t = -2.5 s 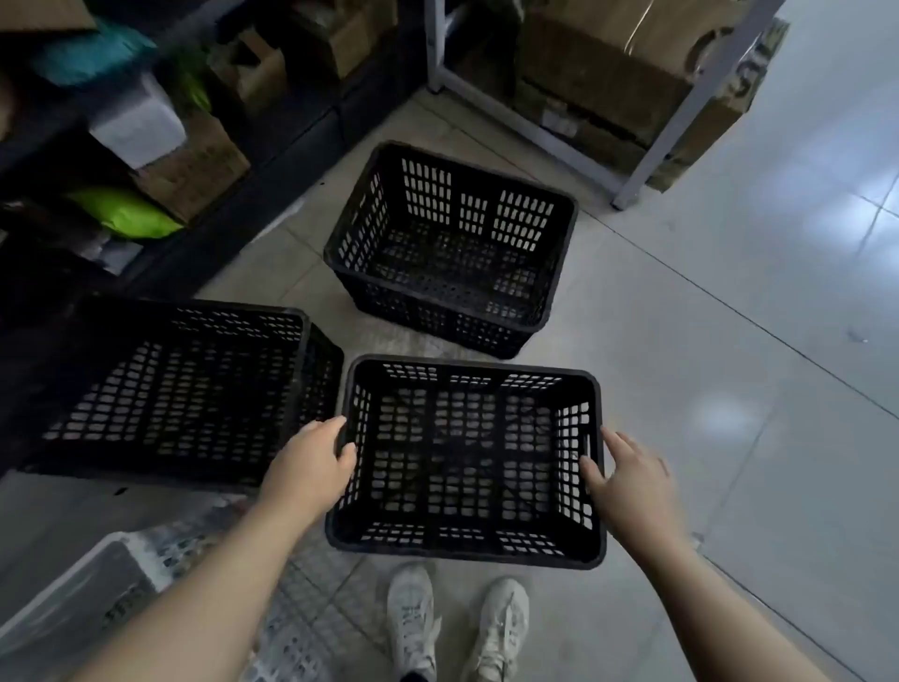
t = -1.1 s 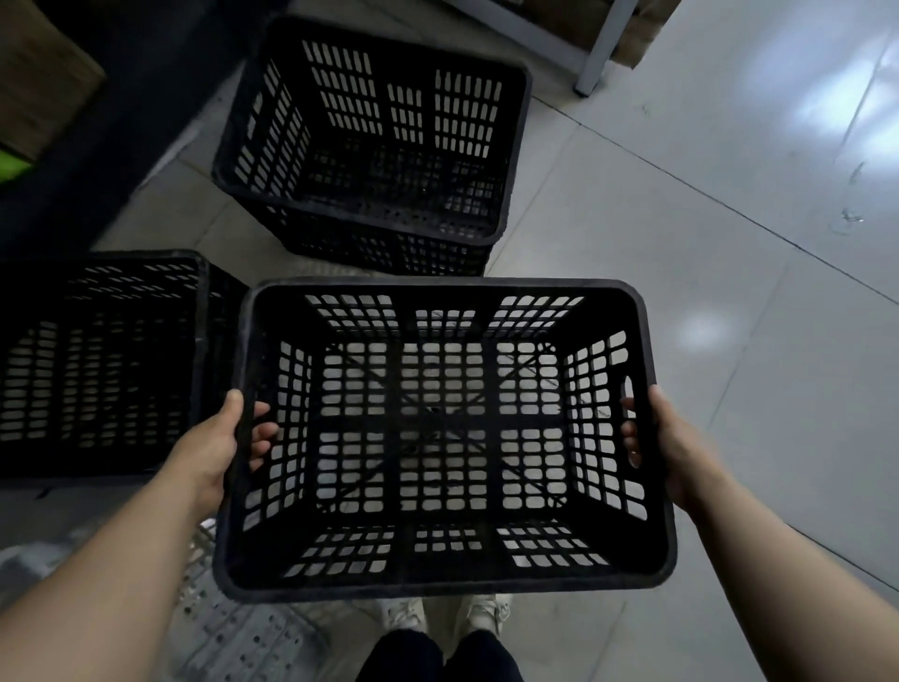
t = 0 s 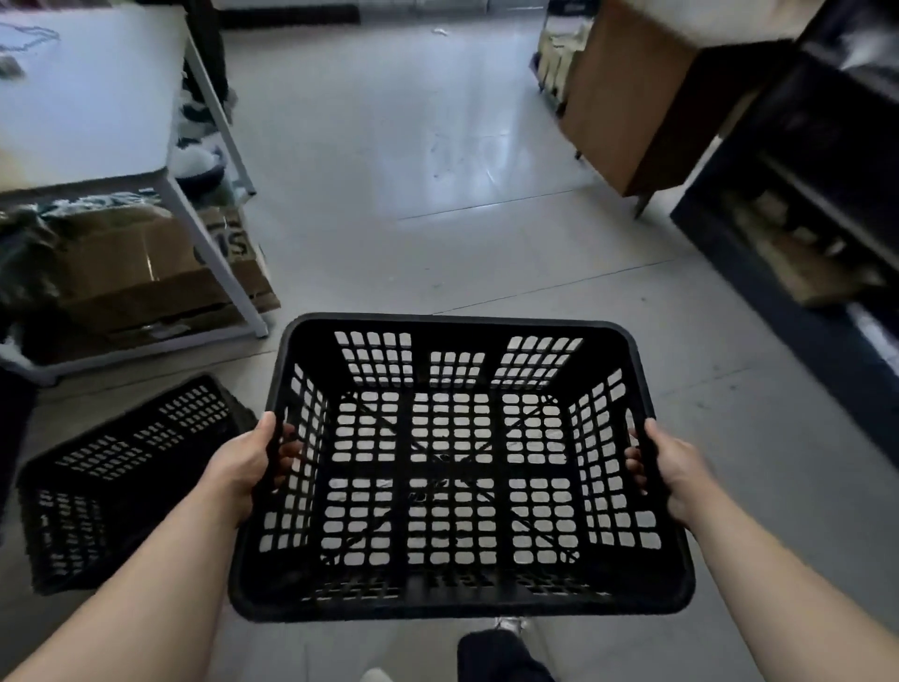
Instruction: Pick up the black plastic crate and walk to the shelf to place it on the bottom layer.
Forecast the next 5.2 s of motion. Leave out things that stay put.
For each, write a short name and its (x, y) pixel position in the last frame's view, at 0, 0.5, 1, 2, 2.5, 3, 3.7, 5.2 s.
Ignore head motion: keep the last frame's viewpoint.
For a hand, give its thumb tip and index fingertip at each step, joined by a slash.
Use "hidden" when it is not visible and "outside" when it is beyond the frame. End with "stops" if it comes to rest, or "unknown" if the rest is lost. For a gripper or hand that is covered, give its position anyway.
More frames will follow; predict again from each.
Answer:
black plastic crate with rounded slots: (455, 467) (652, 360) (738, 259) (800, 175) (778, 175) (755, 214) (732, 258) (768, 225)
left hand: (271, 412)/(299, 429) (508, 275)/(520, 295) (635, 173)/(637, 193) (730, 114)/(731, 126) (734, 119)/(726, 133) (727, 160)/(719, 172) (710, 212)/(709, 218) (829, 135)/(830, 135)
right hand: (646, 421)/(625, 433) (847, 372)/(822, 381) outside/(888, 314) outside (881, 219)/(865, 224) (836, 258)/(823, 265) (790, 301)/(782, 303) outside

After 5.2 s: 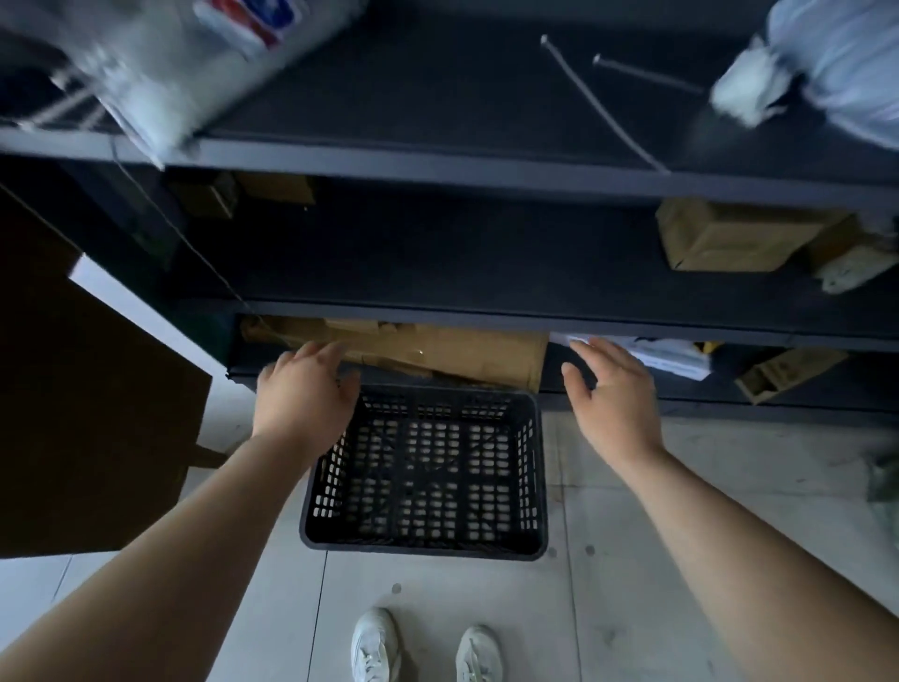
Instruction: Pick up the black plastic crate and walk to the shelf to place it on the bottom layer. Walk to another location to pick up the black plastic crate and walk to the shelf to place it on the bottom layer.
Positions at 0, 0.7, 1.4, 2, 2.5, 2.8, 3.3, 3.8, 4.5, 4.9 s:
left hand: (352, 366)/(345, 339) (644, 217)/(594, 83) unknown
right hand: (570, 364)/(573, 347) outside unknown

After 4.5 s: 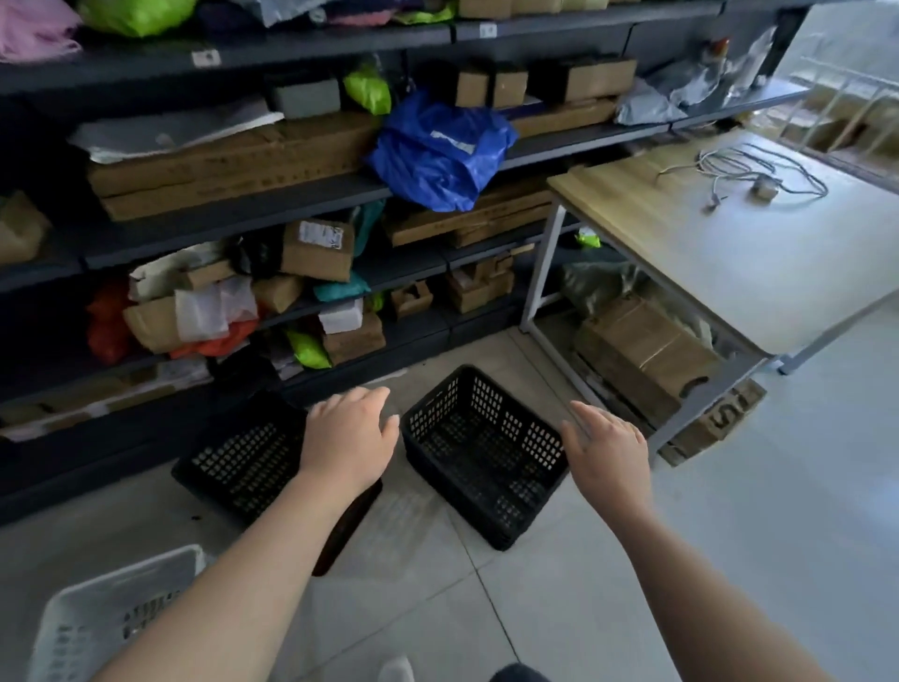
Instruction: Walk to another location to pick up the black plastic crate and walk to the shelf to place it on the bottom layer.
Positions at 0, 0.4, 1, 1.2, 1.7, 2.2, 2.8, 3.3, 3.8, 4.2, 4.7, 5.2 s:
black plastic crate with square mesh: (485, 454) (485, 454) (485, 454) (485, 454) (485, 454) (478, 452) (478, 452) (488, 429) (524, 407) (599, 474) outside outside
left hand: (395, 410)/(384, 383) (438, 347)/(433, 329) (464, 319)/(463, 311) (465, 324)/(465, 318) (459, 366)/(455, 365) (444, 383)/(439, 395) (443, 381)/(445, 395) (446, 340)/(447, 357) (478, 285)/(478, 305) (565, 306)/(562, 329) (795, 466)/(781, 494) outside
right hand: (563, 423)/(570, 404) (561, 386)/(570, 376) (561, 372)/(569, 369) (554, 378)/(563, 377) (552, 431)/(559, 439) (555, 472)/(543, 481) (563, 481)/(545, 485) (591, 464)/(569, 466) (662, 470)/(633, 476) (803, 646)/(761, 635) outside unknown

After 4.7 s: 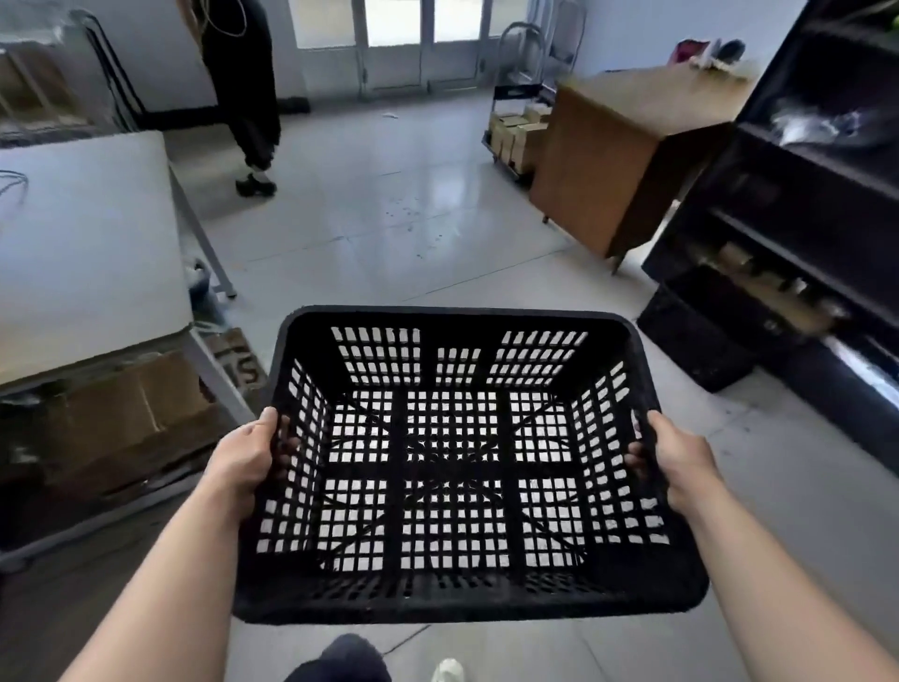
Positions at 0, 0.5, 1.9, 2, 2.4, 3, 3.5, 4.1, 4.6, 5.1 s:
black plastic crate with square mesh: (464, 467) (588, 355) (741, 213) (743, 205) (757, 199) (774, 228) (760, 257) (759, 264) (766, 255) (764, 257)
left hand: (272, 405)/(296, 425) (464, 268)/(472, 286) (675, 154)/(678, 165) (680, 147)/(683, 158) (707, 145)/(703, 158) (730, 181)/(727, 190) (723, 214)/(721, 220) (724, 222)/(720, 229) (727, 238)/(719, 231) (714, 248)/(707, 252)
right hand: (647, 415)/(630, 432) (769, 366)/(749, 373) (872, 240)/(856, 245) (869, 233)/(853, 238) (867, 231)/(854, 236) (867, 258)/(858, 268) (841, 290)/(830, 298) (837, 296)/(827, 302) (785, 279)/(803, 290) (771, 286)/(770, 297)

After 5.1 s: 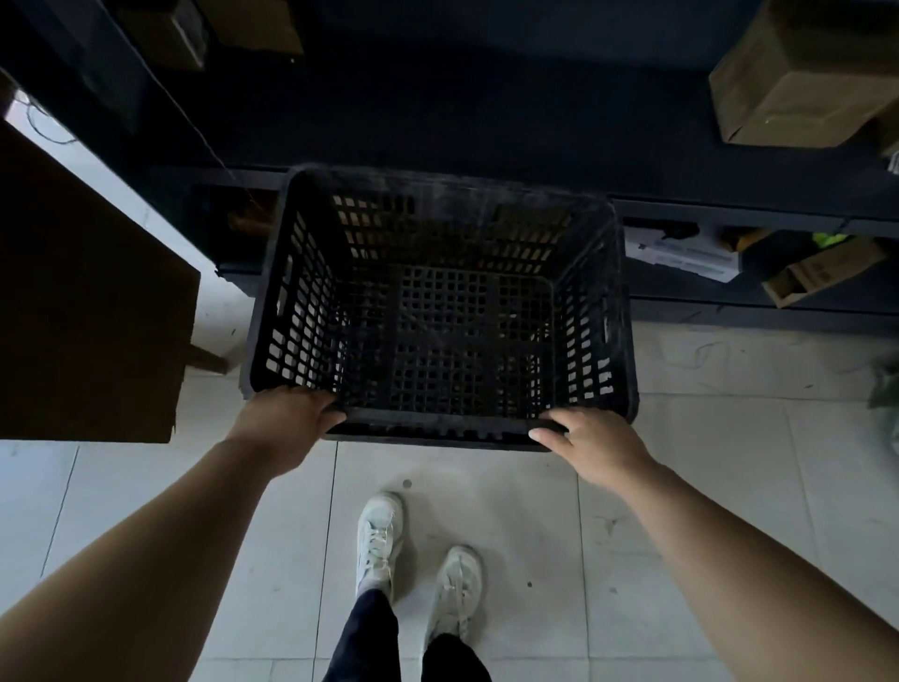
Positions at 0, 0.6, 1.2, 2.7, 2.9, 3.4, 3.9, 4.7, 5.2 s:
black plastic crate with square mesh: (442, 315) (443, 332) (442, 337) (442, 345) (444, 360) (445, 361) (445, 359) (445, 343) (445, 344)
left hand: (338, 409)/(330, 404) (329, 429)/(322, 419) (342, 441)/(334, 429) (335, 435)/(336, 421) (337, 445)/(338, 435) (344, 450)/(236, 446) (354, 445)/(352, 443) (317, 396)/(236, 349) (353, 412)/(270, 344)
right hand: (532, 427)/(539, 420) (533, 440)/(551, 435) (543, 449)/(550, 446) (548, 455)/(554, 443) (548, 465)/(552, 453) (547, 453)/(588, 468) (524, 456)/(536, 457) (572, 425)/(604, 409) (536, 428)/(582, 408)

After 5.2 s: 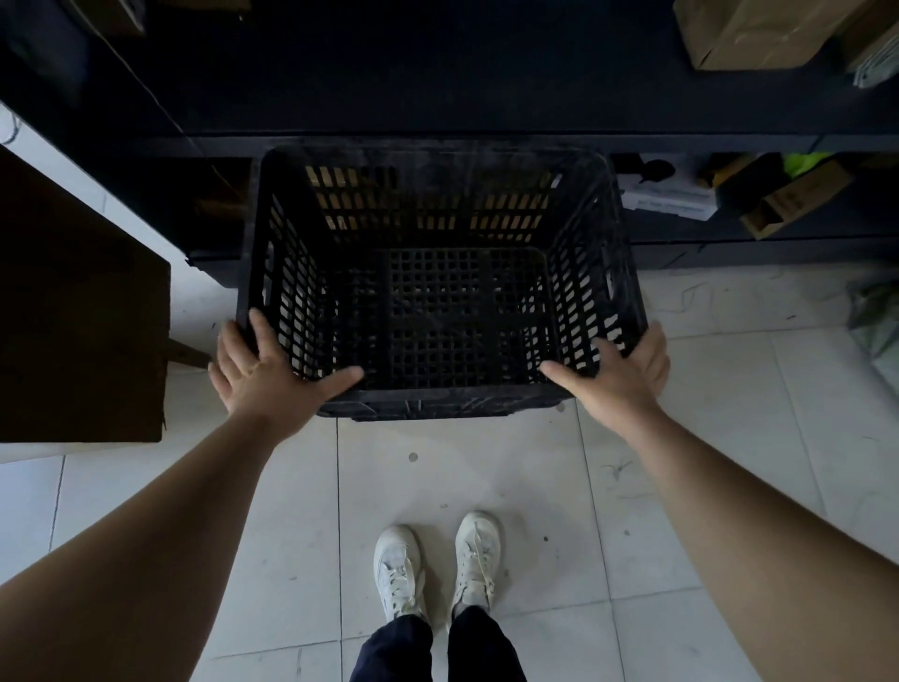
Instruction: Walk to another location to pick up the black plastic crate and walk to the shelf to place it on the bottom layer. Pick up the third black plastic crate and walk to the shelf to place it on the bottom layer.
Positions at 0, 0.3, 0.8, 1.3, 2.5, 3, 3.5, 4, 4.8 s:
black plastic crate with square mesh: (444, 287) (444, 289) (443, 291) (477, 317) hidden hidden hidden hidden hidden
left hand: (357, 366)/(258, 306) (371, 394)/(339, 374) (372, 391)/(337, 369) (446, 364)/(415, 303) unknown
right hand: (545, 363)/(588, 342) (520, 392)/(549, 387) (527, 395)/(541, 382) (687, 398)/(686, 352) unknown

